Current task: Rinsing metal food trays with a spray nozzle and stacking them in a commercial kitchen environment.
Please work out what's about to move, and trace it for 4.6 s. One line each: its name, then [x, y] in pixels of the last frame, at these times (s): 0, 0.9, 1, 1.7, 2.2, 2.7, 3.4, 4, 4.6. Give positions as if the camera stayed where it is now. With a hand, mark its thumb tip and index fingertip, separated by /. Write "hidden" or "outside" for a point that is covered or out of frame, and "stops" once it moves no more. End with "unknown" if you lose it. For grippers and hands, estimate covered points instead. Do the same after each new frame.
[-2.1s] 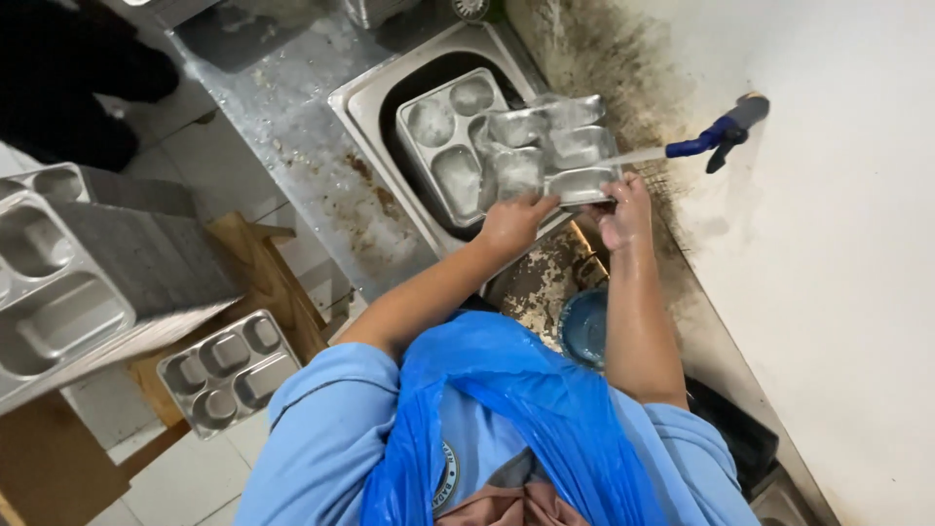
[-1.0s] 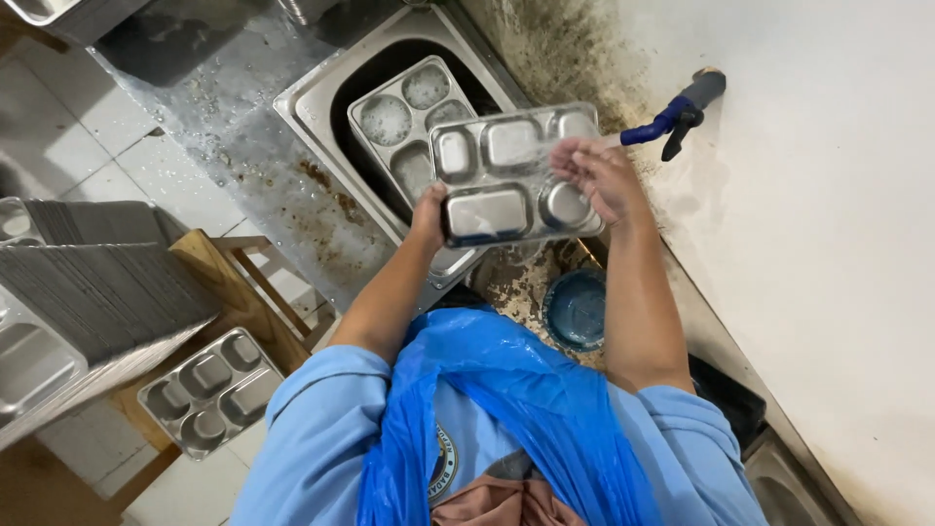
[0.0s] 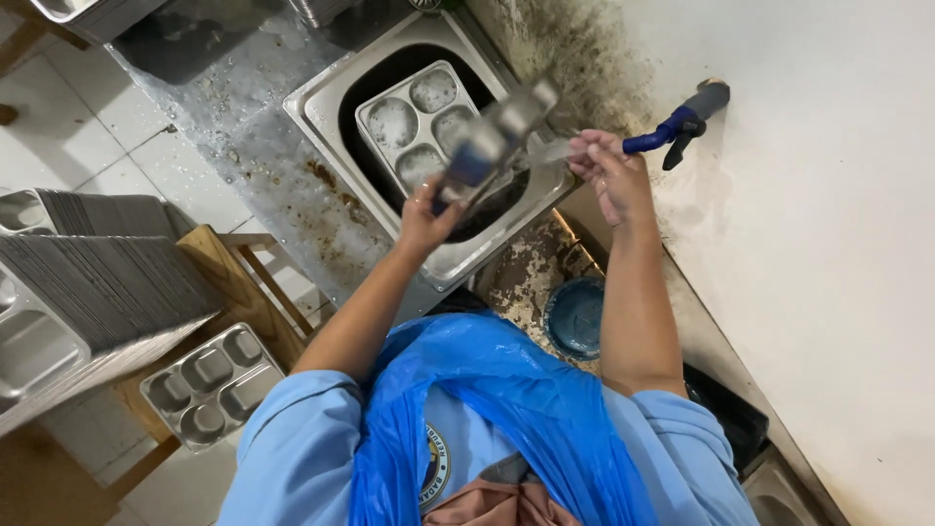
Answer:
steel compartment food tray: [494, 143] [526, 195] [525, 194] [502, 203] [490, 201] [454, 204] [164, 483] [205, 407] [217, 391]
left hand: [466, 205]/[453, 179] [507, 226]/[519, 229] [505, 226]/[520, 228] [493, 227]/[508, 226] [480, 226]/[496, 223] [402, 221]/[403, 205] [212, 459]/[178, 442] [264, 409]/[250, 415] [307, 442]/[299, 439]
right hand: [591, 150]/[586, 135] [593, 161]/[592, 156] [602, 164]/[603, 158] [672, 157]/[659, 159] [674, 159]/[667, 153] [626, 187]/[631, 166] [407, 241]/[419, 243] [440, 240]/[448, 247] [533, 168]/[536, 168]

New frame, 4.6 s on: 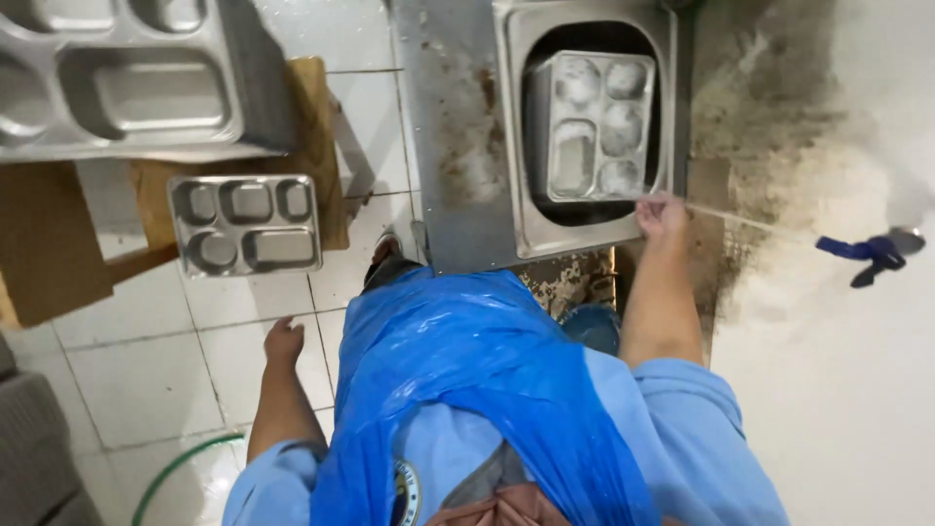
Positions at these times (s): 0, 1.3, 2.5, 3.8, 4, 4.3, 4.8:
steel compartment food tray: [600, 127] [590, 129] [631, 172] [676, 211] [666, 219] [663, 195] [695, 179]
left hand: [303, 320]/[291, 313] [332, 328]/[320, 320] [440, 208]/[440, 178] [613, 159]/[596, 166] [595, 166]/[584, 175] [610, 162]/[601, 176] [632, 161]/[634, 166]
right hand: [652, 194]/[653, 195] [626, 179]/[636, 180] [683, 195]/[676, 194] [771, 222]/[773, 207] [777, 228]/[780, 213] [761, 236]/[757, 220] [748, 228]/[738, 212]

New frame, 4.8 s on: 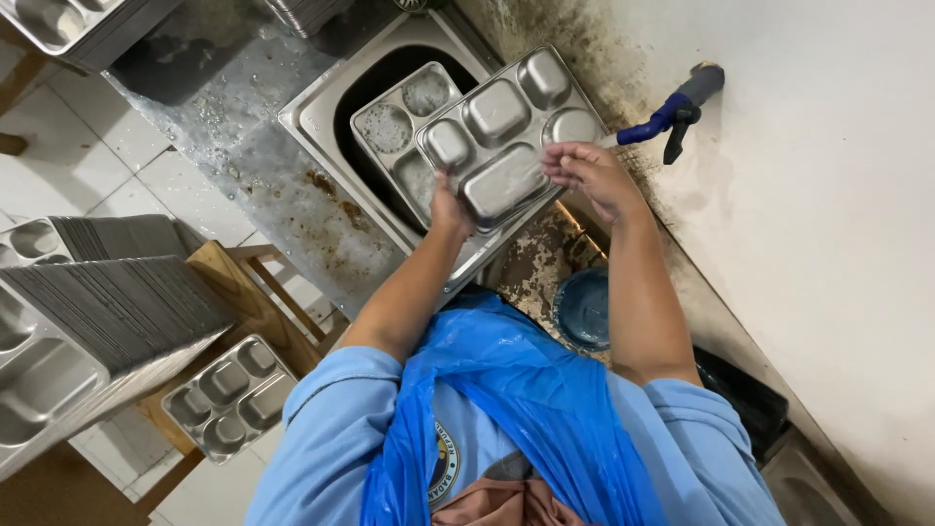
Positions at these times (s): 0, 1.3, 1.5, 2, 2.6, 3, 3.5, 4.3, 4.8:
steel compartment food tray: [511, 139] [504, 204] [493, 203] [487, 162] [542, 166] [574, 173] [563, 181] [493, 194] [405, 192]
left hand: [442, 166]/[461, 162] [473, 241]/[476, 234] [452, 250]/[462, 248] [417, 188]/[417, 186] [468, 156]/[453, 143] [482, 168]/[467, 156] [449, 163]/[454, 173] [375, 183]/[386, 193] [345, 227]/[331, 183]
right hand: [562, 159]/[549, 150] [559, 151]/[582, 138] [553, 177]/[578, 148] [562, 188]/[582, 162] [588, 230]/[601, 188] [592, 256]/[635, 214] [588, 256]/[616, 218] [550, 254]/[557, 223] [468, 241]/[468, 224]

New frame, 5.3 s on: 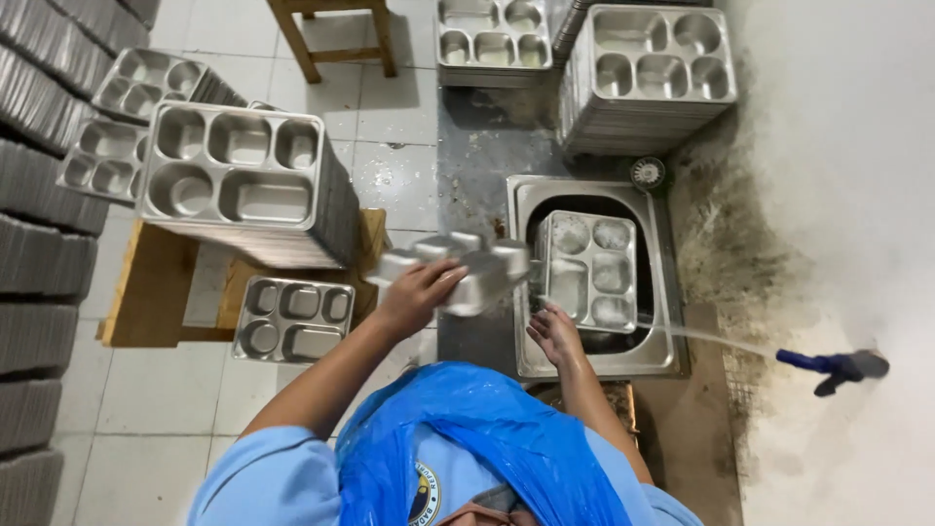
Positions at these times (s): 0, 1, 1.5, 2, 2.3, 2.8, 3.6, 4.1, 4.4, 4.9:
steel compartment food tray: [450, 272] [293, 328] [296, 323] [290, 324] stops
left hand: [445, 289]/[463, 268] [319, 377]/[326, 357] [329, 358]/[336, 346] [318, 345]/[319, 346] [321, 359]/[323, 361] [311, 401]/[308, 403] [324, 412]/[319, 415] [313, 399]/[307, 399] [329, 398]/[323, 397] [480, 299]/[485, 275]
right hand: [540, 314]/[545, 305] [537, 335]/[539, 327] [543, 351]/[546, 345] [551, 339]/[551, 334] [587, 325]/[583, 327] [593, 302]/[605, 302] [623, 312]/[647, 322] [623, 307]/[625, 326] [619, 326]/[624, 309] [638, 296]/[641, 295]

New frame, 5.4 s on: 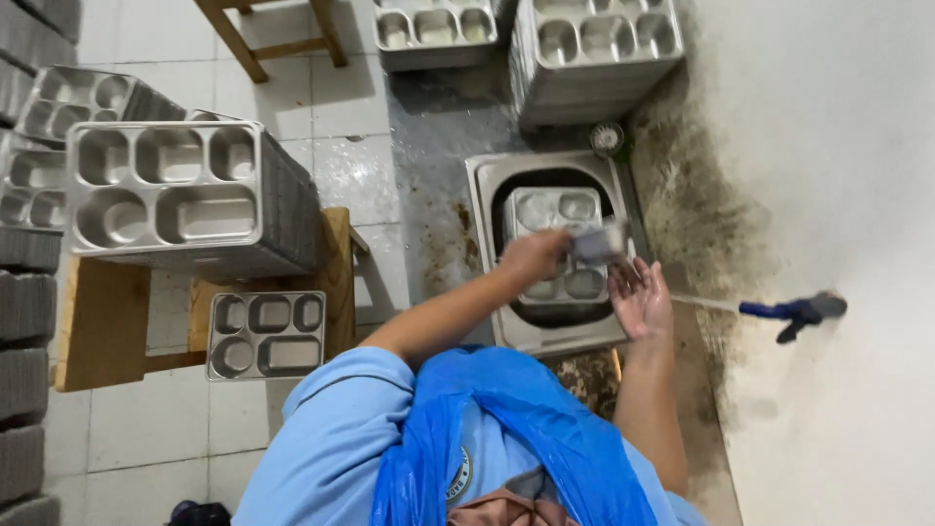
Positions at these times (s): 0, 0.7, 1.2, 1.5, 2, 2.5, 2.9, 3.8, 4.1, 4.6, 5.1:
steel compartment food tray: [584, 244] [583, 267] [589, 262] [592, 295] [620, 293] [633, 285] [612, 311] [608, 272] [612, 269] [605, 275] [610, 281]
left hand: [559, 254]/[570, 244] [523, 244]/[521, 249] [533, 256]/[536, 259] [538, 265]/[538, 268] [563, 255]/[559, 257] [575, 253]/[576, 255] [589, 271]/[583, 272] [600, 312]/[626, 298] [598, 299]/[590, 271] [558, 282]/[545, 265] [568, 274]/[554, 263]
right hand: [656, 263]/[638, 262] [672, 287]/[669, 279] [691, 287]/[681, 280] [688, 280]/[684, 270] [673, 286]/[668, 273] [661, 288]/[651, 275] [665, 277]/[658, 264] [685, 268]/[654, 268] [651, 294]/[661, 284] [669, 301]/[686, 289] [672, 289]/[664, 281]

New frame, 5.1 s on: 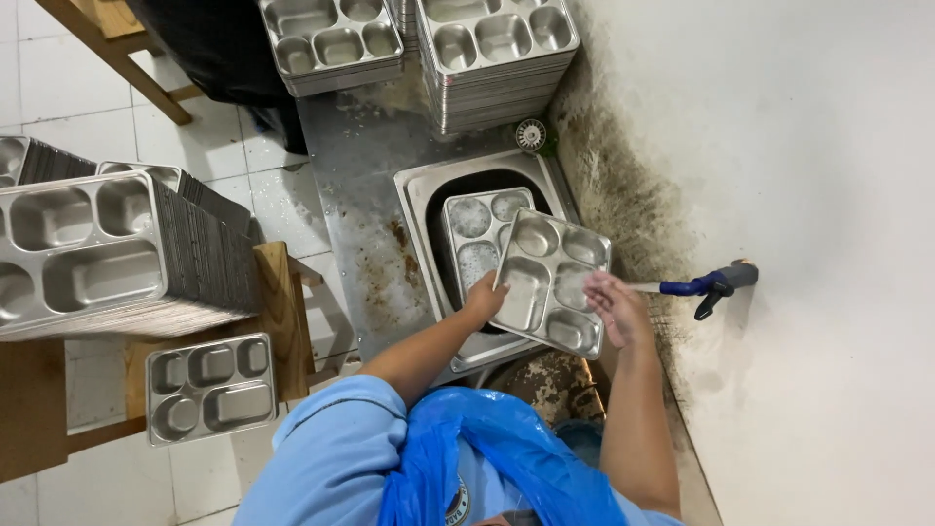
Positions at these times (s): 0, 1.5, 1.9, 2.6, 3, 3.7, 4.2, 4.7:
steel compartment food tray: [549, 282] [526, 298] [546, 322] [532, 249] [362, 305] [184, 409] [213, 390] [213, 379]
left hand: [506, 282]/[494, 272] [480, 290]/[480, 277] [502, 313]/[500, 295] [493, 272]/[513, 263] [322, 341]/[336, 331] [200, 452]/[193, 472] [235, 417]/[219, 443] [235, 414]/[220, 431]
right hand: [605, 283]/[598, 276] [601, 279]/[594, 271] [598, 284]/[592, 273] [598, 290]/[595, 280] [593, 279]/[593, 276] [581, 284]/[579, 280] unknown

